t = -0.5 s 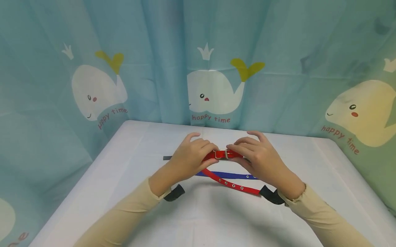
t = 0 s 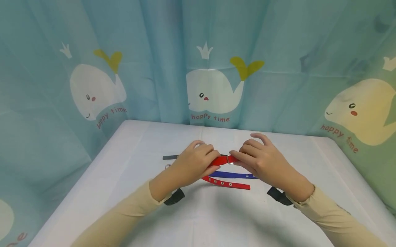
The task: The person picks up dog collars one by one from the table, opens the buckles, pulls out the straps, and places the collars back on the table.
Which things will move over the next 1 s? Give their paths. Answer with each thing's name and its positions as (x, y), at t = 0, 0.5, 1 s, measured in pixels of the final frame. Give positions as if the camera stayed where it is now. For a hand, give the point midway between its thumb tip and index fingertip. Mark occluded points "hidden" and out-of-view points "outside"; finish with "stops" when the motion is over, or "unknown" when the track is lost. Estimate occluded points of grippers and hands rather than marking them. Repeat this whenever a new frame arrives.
red dog collar: (215, 162) (223, 146) (222, 144)
left hand: (217, 163) (190, 148) (182, 142)
right hand: (232, 159) (267, 145) (261, 148)

